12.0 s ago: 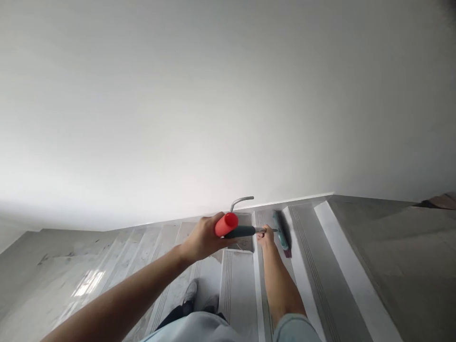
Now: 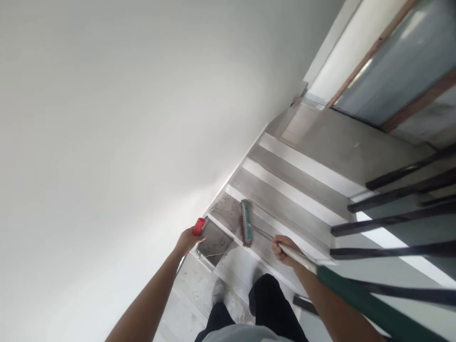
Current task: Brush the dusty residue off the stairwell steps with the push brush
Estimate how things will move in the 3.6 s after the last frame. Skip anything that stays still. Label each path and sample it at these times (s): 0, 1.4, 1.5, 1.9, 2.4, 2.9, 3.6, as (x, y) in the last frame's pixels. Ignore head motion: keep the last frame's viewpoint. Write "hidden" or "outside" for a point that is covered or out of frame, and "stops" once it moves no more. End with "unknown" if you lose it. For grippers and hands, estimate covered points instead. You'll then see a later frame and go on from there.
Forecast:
long-handled green push brush: (247, 223) (223, 215) (222, 214) (230, 206) (229, 208) (236, 219) (226, 235)
metal dustpan with red-tipped handle: (213, 243) (205, 242) (205, 242) (205, 245) (204, 247) (205, 248) (205, 251)

